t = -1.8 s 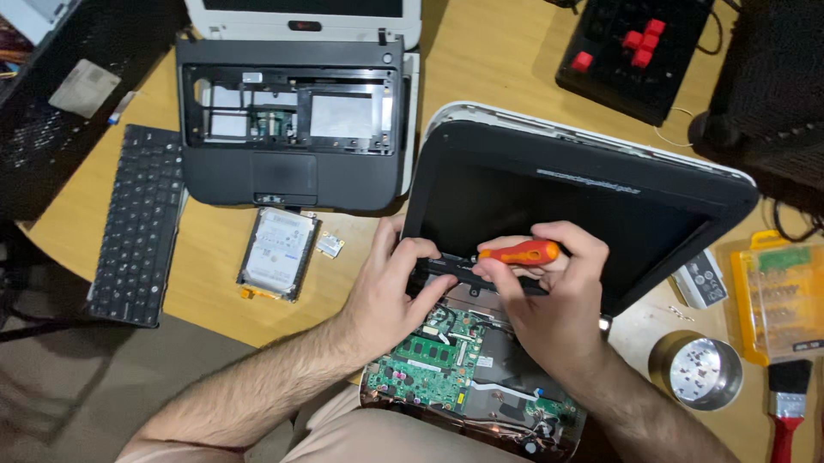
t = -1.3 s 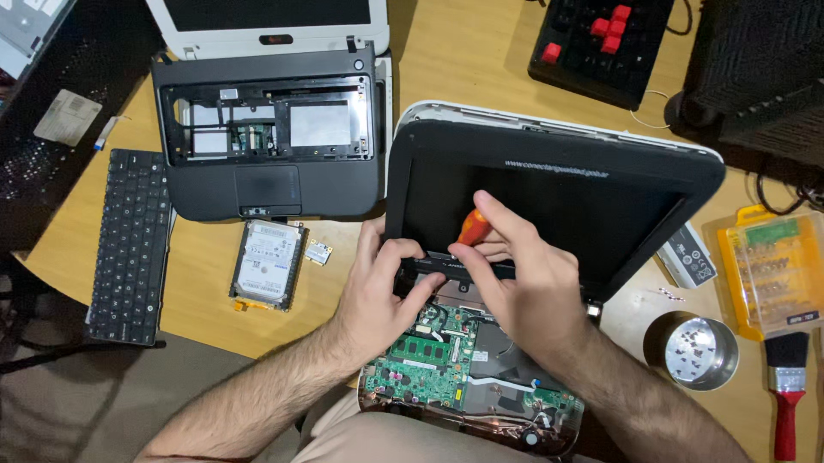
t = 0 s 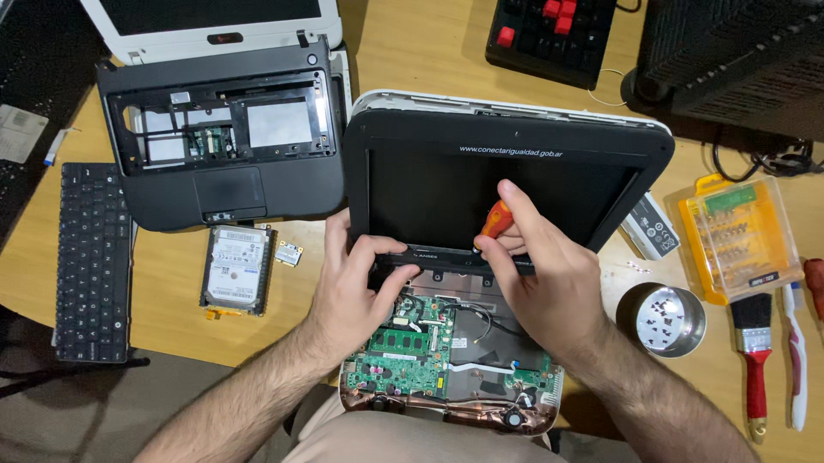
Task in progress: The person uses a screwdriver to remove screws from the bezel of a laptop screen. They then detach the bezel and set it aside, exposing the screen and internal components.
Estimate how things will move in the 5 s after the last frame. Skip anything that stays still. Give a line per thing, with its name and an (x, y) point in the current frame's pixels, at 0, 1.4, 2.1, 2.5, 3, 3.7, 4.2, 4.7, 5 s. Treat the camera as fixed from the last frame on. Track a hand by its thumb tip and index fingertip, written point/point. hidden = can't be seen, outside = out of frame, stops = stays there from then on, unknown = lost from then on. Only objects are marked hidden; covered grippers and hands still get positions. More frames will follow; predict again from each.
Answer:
red-orange screwdriver with yellow ends: (496, 223) (543, 248) (595, 300) (586, 296) stops
black screen bezel: (496, 197) (494, 221) (488, 224) (491, 239) (498, 233) (498, 255) (506, 291) (470, 434) (453, 406)
left hand: (411, 265)/(397, 247) (412, 269)/(398, 252) (409, 265)/(397, 250) (411, 268)/(394, 254) (348, 275)/(345, 241) (348, 313)/(355, 264) (353, 349)/(354, 295) (361, 355)/(363, 357) (355, 321)/(356, 316)
right hand: (482, 239)/(505, 189) (530, 263)/(561, 220) (582, 326)/(596, 285) (574, 301)/(586, 292) (587, 300)/(598, 295) (593, 332)/(600, 318) (589, 374)/(604, 354) (593, 377)/(609, 391) (575, 376)/(587, 396)

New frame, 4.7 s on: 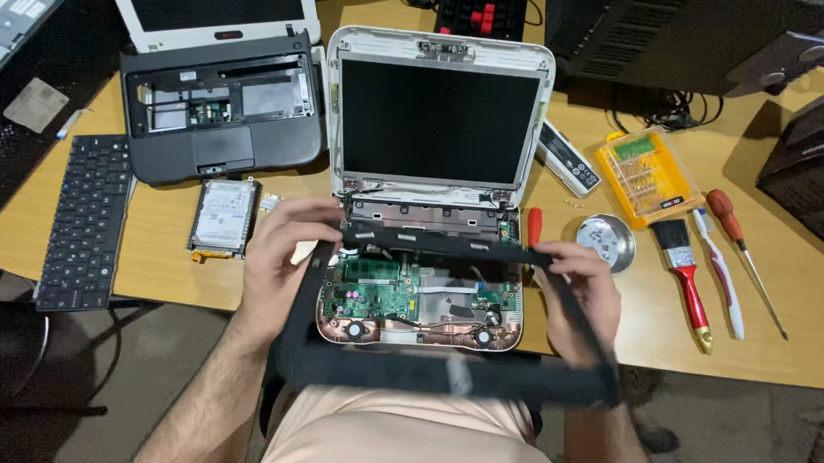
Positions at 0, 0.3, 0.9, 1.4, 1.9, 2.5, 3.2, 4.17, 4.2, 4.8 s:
black screen bezel: (440, 313) (426, 303) (438, 308) (436, 310) (438, 309) (438, 309) (486, 190) (461, 206) (461, 209) (460, 220)
left hand: (341, 237)/(342, 231) (335, 234)/(337, 225) (340, 238)/(343, 209) (334, 232)/(347, 222) (334, 236)/(350, 225) (335, 233)/(349, 223) (346, 246)/(350, 238) (353, 276)/(356, 258) (349, 271)/(354, 257) (347, 287)/(357, 245)
right hand: (543, 266)/(555, 268) (528, 267)/(539, 280) (528, 269)/(544, 274) (526, 266)/(542, 279) (526, 268)/(544, 279) (527, 267)/(545, 273) (563, 265)/(565, 257) (542, 296)/(543, 269) (548, 290)/(545, 266) (541, 293)/(546, 242)

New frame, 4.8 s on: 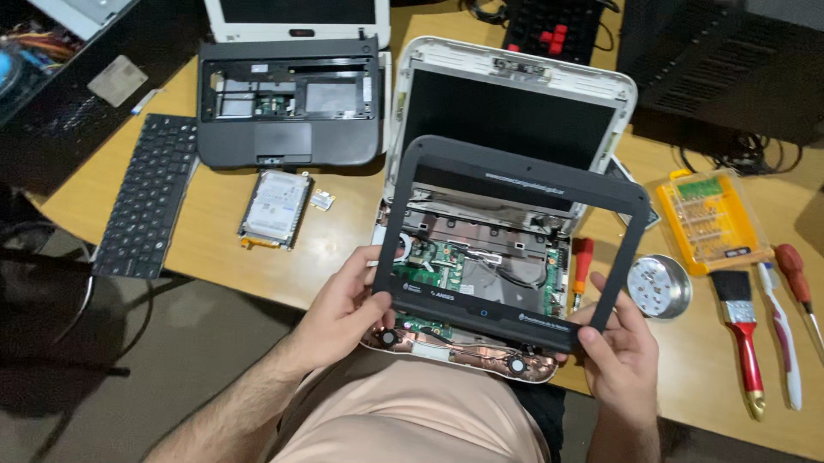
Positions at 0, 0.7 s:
left hand: (385, 296)/(399, 255) (404, 306)/(399, 308)
right hand: (584, 330)/(594, 277) (566, 350)/(590, 291)

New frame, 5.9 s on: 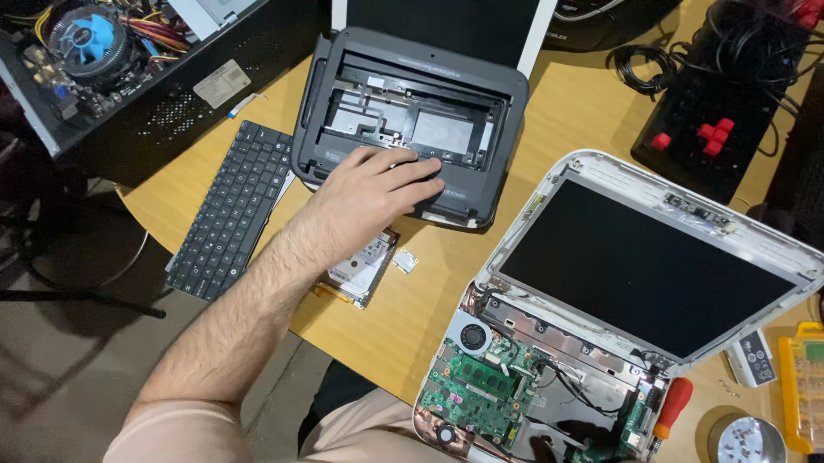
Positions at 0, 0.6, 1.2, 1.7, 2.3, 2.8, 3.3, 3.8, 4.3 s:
red-orange screwdriver with yellow ends: (669, 413) (669, 413) (669, 413) (669, 413) (676, 421) outside outside outside outside
white laptop with exposed motherboard: (569, 332) (569, 332) (569, 332) (569, 332) (567, 329) (552, 331) (530, 341) (540, 353) (540, 357)
left hand: (406, 207)/(433, 185) (434, 242)/(440, 215) (451, 345)/(462, 340) (453, 340)/(469, 324) (470, 300)/(482, 252) (476, 282)/(484, 289) (438, 327)/(447, 293) (391, 286)/(410, 231) (356, 327)/(378, 304)

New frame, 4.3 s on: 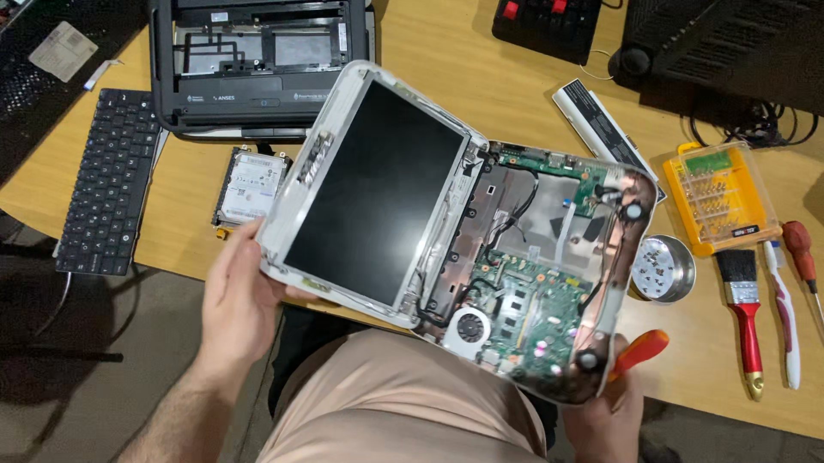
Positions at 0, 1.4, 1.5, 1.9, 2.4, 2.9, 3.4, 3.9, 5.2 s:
red-orange screwdriver with yellow ends: (633, 356) (649, 327) (640, 338) (648, 323) (633, 314) (618, 284) (641, 287) (620, 282) (611, 210)
white laptop with exposed motherboard: (453, 238) (495, 215) (493, 215) (495, 202) (496, 188) (467, 177) stops
left hand: (253, 244)/(277, 224) (368, 214)/(352, 167) (380, 223)/(352, 165) (374, 251)/(346, 193) (380, 305)/(352, 249) (366, 289)/(344, 266) (354, 231)/(366, 225) (347, 229)/(363, 227) (347, 233)/(367, 222)
right hand: (572, 363)/(588, 368) (584, 305)/(620, 327) (574, 324)/(607, 341) (594, 309)/(613, 330) (566, 304)/(611, 321) (568, 279)/(598, 295) (633, 295)/(606, 304) (602, 269)/(604, 267) (583, 208)/(611, 201)

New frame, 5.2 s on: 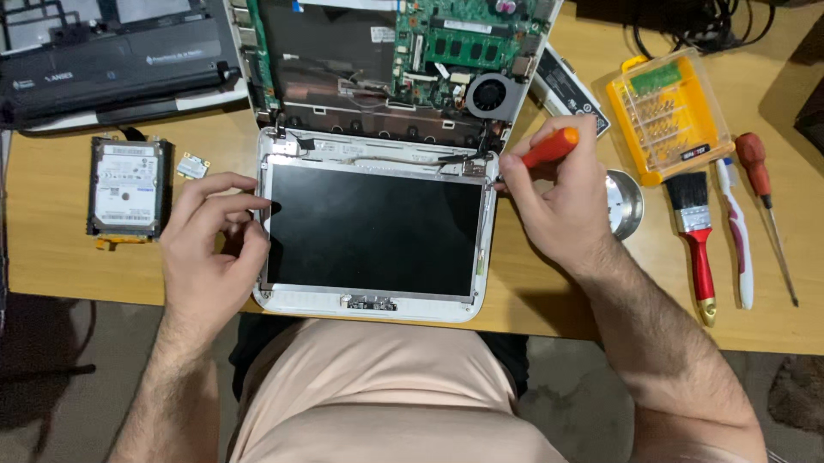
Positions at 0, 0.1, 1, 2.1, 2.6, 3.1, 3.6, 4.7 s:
red-orange screwdriver with yellow ends: (541, 153) (542, 156) (523, 175) (516, 175) (519, 170) (530, 173) (529, 171) (564, 153)
left hand: (249, 221)/(267, 205) (248, 220)/(266, 205) (405, 211)/(413, 196) (472, 249)/(466, 192) (474, 259)/(468, 190) (471, 259)/(468, 190) (472, 259)/(469, 189) (476, 234)/(465, 190)
right hand: (510, 155)/(538, 142) (509, 157)/(538, 144) (487, 187)/(501, 166) (518, 175)/(543, 149) (537, 169)/(543, 135) (563, 168)/(551, 148) (550, 168)/(554, 149) (562, 145)/(571, 112)

